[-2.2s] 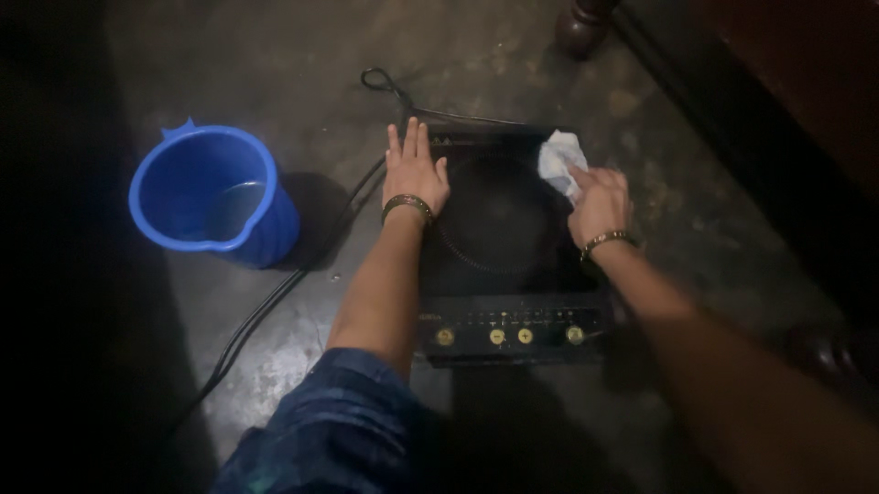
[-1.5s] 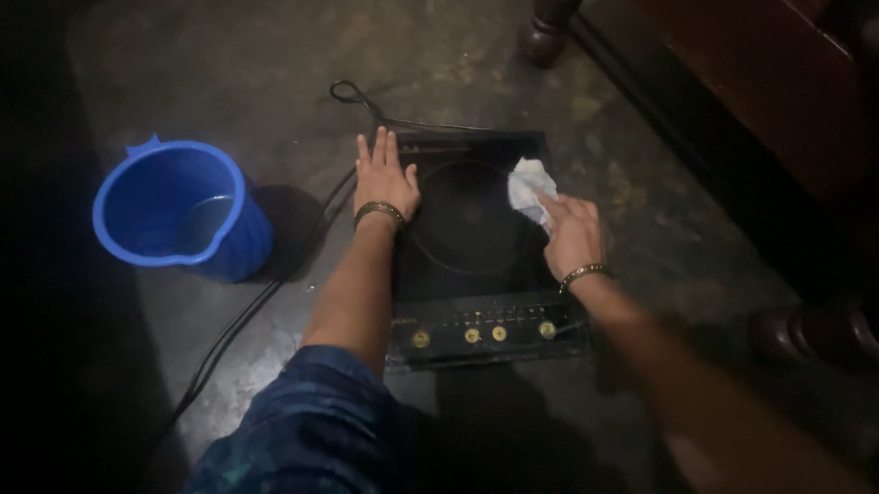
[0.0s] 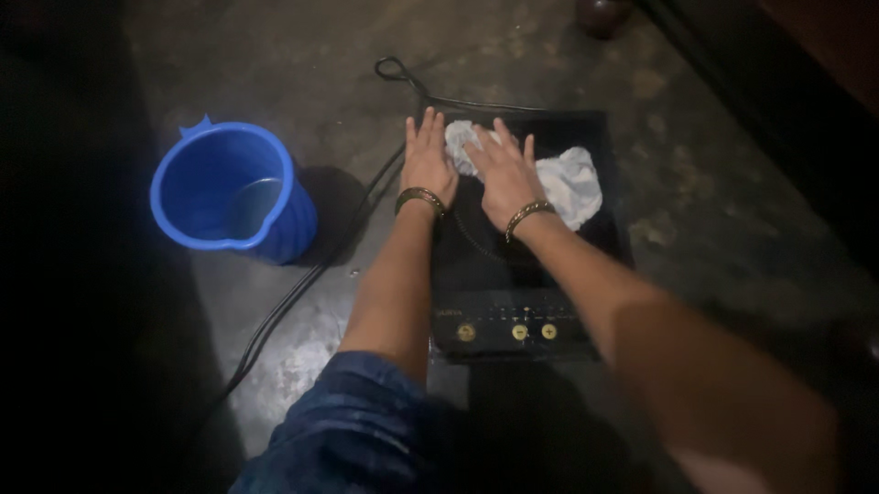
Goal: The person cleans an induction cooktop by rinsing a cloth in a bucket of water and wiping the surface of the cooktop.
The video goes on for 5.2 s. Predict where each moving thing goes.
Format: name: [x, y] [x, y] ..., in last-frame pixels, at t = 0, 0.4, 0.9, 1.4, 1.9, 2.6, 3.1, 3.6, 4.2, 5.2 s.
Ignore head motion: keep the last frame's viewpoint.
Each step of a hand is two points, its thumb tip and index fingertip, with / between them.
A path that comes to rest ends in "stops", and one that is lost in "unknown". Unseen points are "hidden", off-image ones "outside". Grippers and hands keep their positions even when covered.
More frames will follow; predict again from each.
white cloth: [536, 173] [532, 154] [575, 143] [550, 139] [558, 153] [567, 154] [542, 167] [548, 155] [561, 187] [541, 171]
right hand: [495, 179]/[469, 143] [485, 151]/[475, 114] [527, 133]/[530, 92] [488, 130]/[489, 94] [479, 127]/[496, 99] [505, 126]/[531, 99] [455, 162]/[469, 131] [477, 152]/[477, 112] [500, 182]/[510, 166] [474, 159]/[478, 120]

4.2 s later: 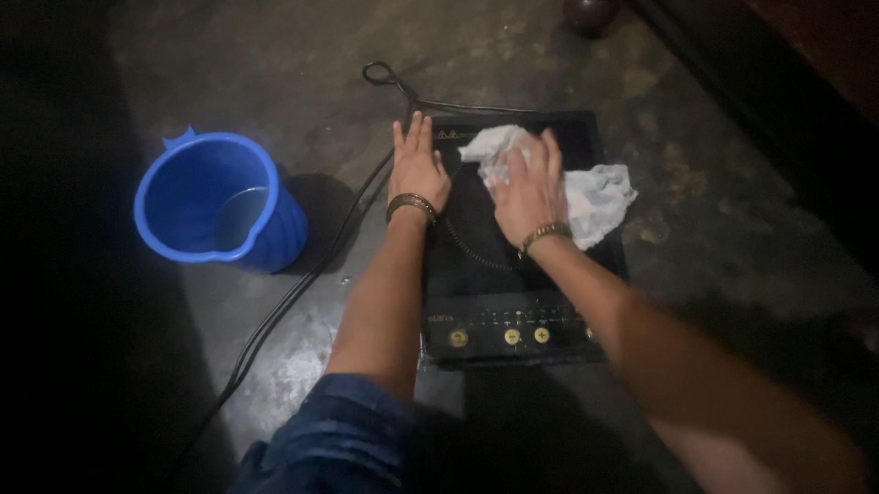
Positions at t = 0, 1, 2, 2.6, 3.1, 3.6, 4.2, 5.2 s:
white cloth: [556, 188] [536, 172] [531, 161] [581, 154] [588, 162] [592, 162] [541, 153] [561, 157]
right hand: [495, 184]/[504, 167] [467, 162]/[471, 122] [454, 158]/[458, 120] [529, 147]/[553, 110] [540, 149]/[577, 123] [547, 133]/[565, 114] [472, 141]/[474, 114] [497, 141]/[514, 110]

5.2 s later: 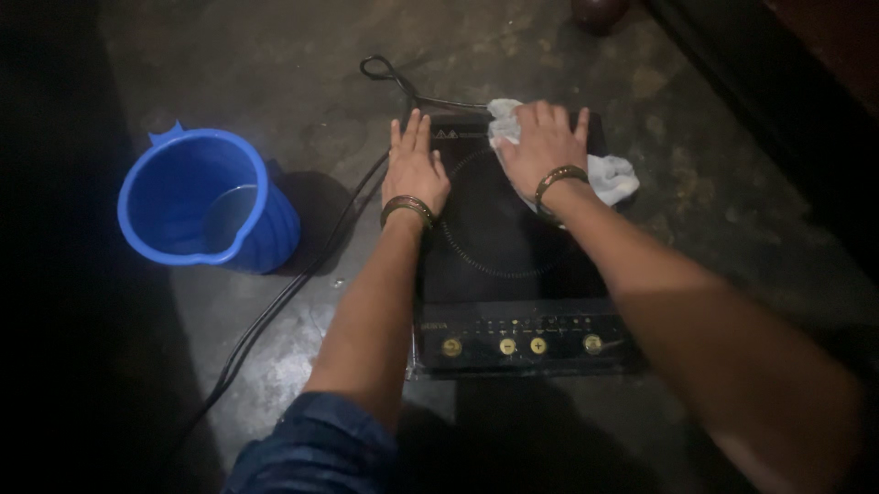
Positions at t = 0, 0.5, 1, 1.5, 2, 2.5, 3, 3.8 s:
white cloth: [563, 159] [524, 152] [527, 156] [497, 143] [527, 196] [510, 181] [483, 156] [516, 139]
left hand: [434, 156]/[423, 117] [436, 155]/[423, 117] [431, 156]/[422, 116] [427, 153]/[416, 111] [437, 158]/[421, 120] [445, 174]/[422, 131] [448, 175]/[426, 135] [470, 156]/[456, 124]
right hand: [496, 143]/[515, 109] [448, 150]/[445, 117] [454, 163]/[447, 120] [485, 112]/[475, 97] [486, 223]/[486, 180] [496, 211]/[490, 175] [478, 178]/[466, 150] [510, 164]/[502, 133]

